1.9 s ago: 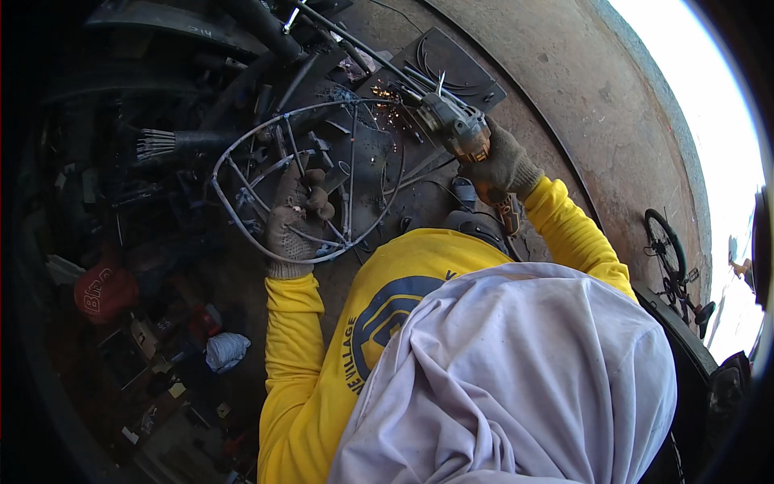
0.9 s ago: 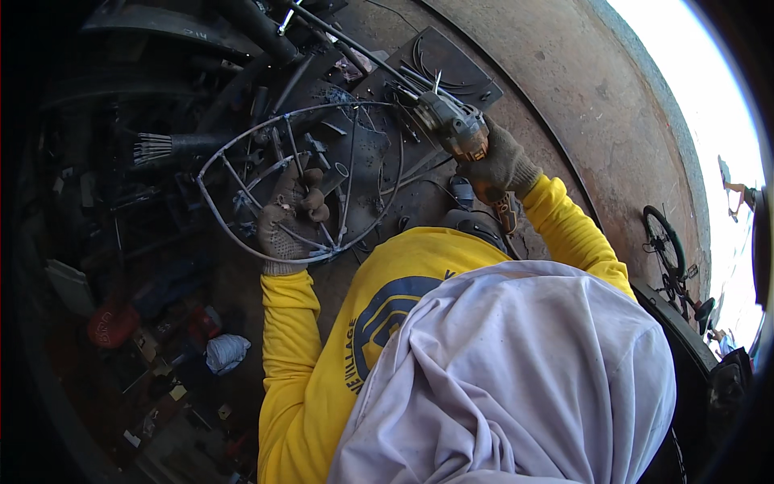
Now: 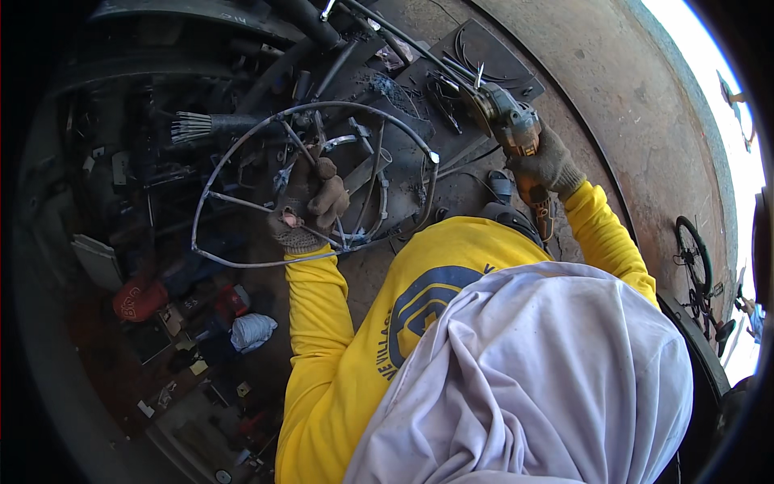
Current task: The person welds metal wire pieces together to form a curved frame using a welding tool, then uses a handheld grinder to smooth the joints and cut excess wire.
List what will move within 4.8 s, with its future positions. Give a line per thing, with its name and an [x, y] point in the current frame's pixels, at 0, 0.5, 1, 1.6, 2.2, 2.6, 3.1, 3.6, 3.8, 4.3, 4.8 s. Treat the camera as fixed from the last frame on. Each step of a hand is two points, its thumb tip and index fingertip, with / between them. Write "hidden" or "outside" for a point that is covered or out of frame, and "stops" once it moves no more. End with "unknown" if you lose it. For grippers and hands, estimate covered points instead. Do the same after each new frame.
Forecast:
curved welded wire frame: [317, 181] [308, 173] [297, 173] [297, 156] [308, 178] [310, 188] stops
orange angle grinder: [521, 139] [520, 142] [521, 143] [522, 143] [530, 134] [529, 125] [514, 113] [499, 139] [492, 151] [464, 200] [449, 201]
left hand: [289, 227]/[317, 142] [282, 194]/[342, 149] [277, 201]/[319, 152] [289, 164]/[219, 156] [341, 189]/[270, 173] [428, 232]/[418, 208] [491, 194]/[510, 196] [475, 208]/[491, 210] [485, 221]/[497, 219] [462, 262]/[460, 250] [453, 269]/[437, 256]
right hand: [509, 162]/[512, 122] [506, 167]/[511, 125] [507, 167]/[513, 123] [514, 162]/[520, 127] [526, 145]/[528, 117] [525, 134]/[525, 107] [500, 121]/[503, 93] [500, 142]/[494, 122] [503, 144]/[493, 129] [462, 193]/[469, 190] [440, 178]/[431, 153]

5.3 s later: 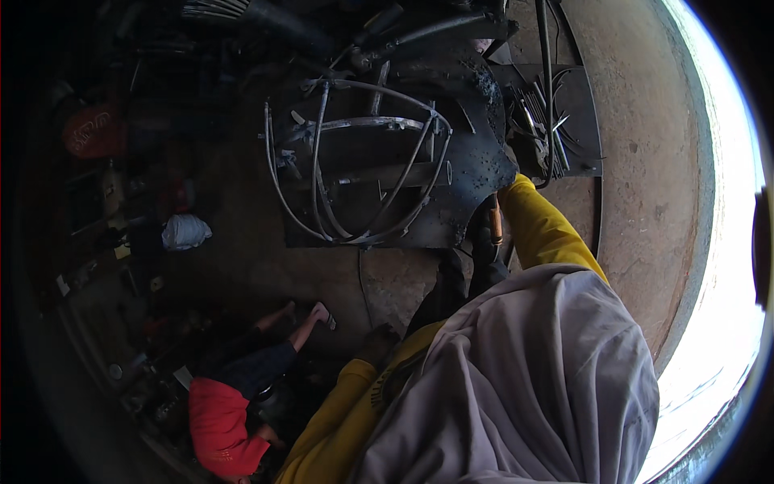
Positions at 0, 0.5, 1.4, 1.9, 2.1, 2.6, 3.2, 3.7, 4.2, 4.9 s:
curved welded wire frame: [357, 160] [357, 160] [362, 169] [359, 153] [360, 198] [437, 243] [570, 259] [545, 304] [539, 311] [582, 368]
left hand: [391, 345]/[394, 337] [379, 328]/[379, 320] [381, 173]/[268, 127] [308, 167]/[247, 127] [269, 239]/[243, 157] [312, 318]/[274, 196] [525, 304]/[521, 159] [547, 328]/[557, 253] [560, 318]/[562, 312] [558, 369]/[590, 354]
right hand: [478, 151]/[495, 138] [480, 148]/[497, 140] [540, 289]/[553, 285] [529, 310]/[539, 305] [529, 304]/[532, 299] [548, 281]/[548, 280] [539, 312]/[544, 304] [543, 357]/[542, 335] [545, 348]/[539, 336] [553, 418]/[570, 404]

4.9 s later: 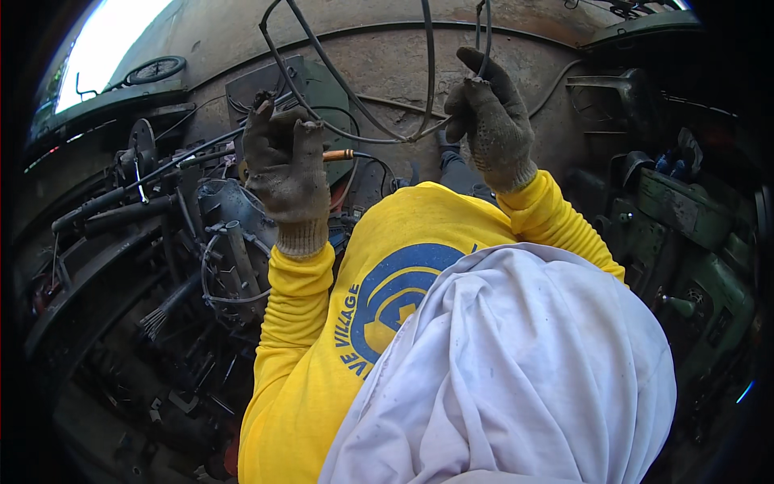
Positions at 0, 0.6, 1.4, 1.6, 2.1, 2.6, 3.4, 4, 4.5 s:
curved welded wire frame: [375, 67] [338, 67] [281, 166] [254, 219] [237, 310] [239, 294] [218, 261] [240, 225] [250, 220]
metal hammer: hidden hidden hidden hidden hidden hidden [230, 161] [231, 175] [223, 180]
left hand: [322, 126]/[292, 97] [364, 160]/[350, 135] [315, 214]/[229, 198] [272, 243]/[218, 259] [246, 317]/[211, 336] [254, 297]/[224, 332] [223, 267]/[182, 273] [221, 243]/[202, 235] [223, 244]/[213, 237]
right hand: [477, 83]/[462, 57] [442, 130]/[432, 74] [366, 168]/[335, 148] [331, 210]/[298, 203] [248, 162]/[247, 154] [219, 219]/[216, 217] [248, 141]/[247, 141] [254, 159]/[249, 156] [251, 164]/[237, 168]

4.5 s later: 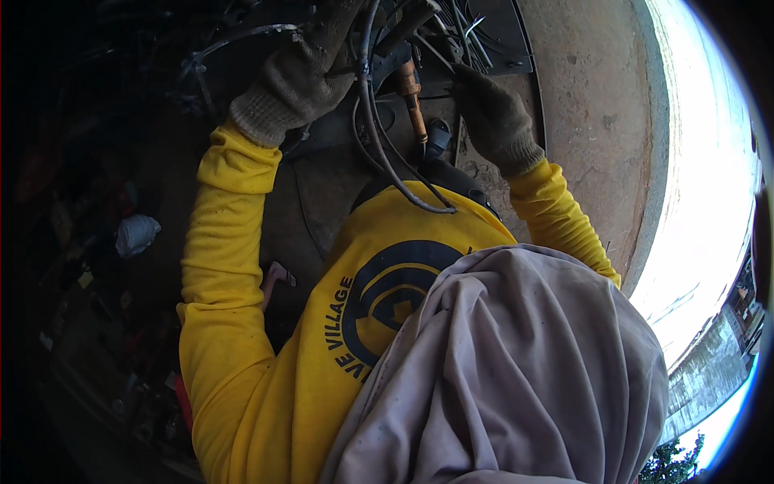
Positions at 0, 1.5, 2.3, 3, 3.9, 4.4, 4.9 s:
curved welded wire frame: [385, 106] [365, 102] [369, 68] [277, 110] [290, 158] [301, 141] [315, 106]
metal hammer: [428, 46] [415, 59] [415, 93] [459, 70] [442, 28] [452, 19] [473, 44]
left hand: [329, 55]/[342, 43] [319, 78]/[324, 60] [344, 41]/outside [293, 64]/outside [319, 73]/[323, 15] [314, 142]/[302, 26] [356, 124]/[301, 27]
right hand: [456, 95]/[450, 74] [438, 111]/[439, 83] [447, 125]/[438, 101] [472, 116]/[469, 98] [452, 24]/[420, 35] [452, 22]/[420, 32] [479, 62]/[489, 34]

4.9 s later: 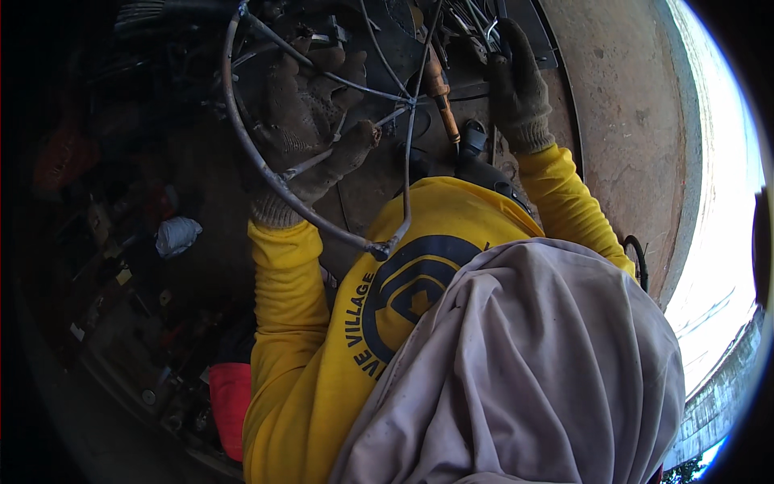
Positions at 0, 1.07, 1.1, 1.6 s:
curved welded wire frame: [333, 115] [380, 80] [381, 79] [232, 135]
metal hammer: [486, 42] [441, 97] [444, 93] outside
left hand: [372, 129]/[312, 42] [401, 113]/[344, 49] [402, 113]/[344, 49] [315, 139]/[187, 84]
right hand: [494, 59]/[501, 30] [472, 135]/[467, 100] [472, 133]/[467, 99] [438, 18]/outside

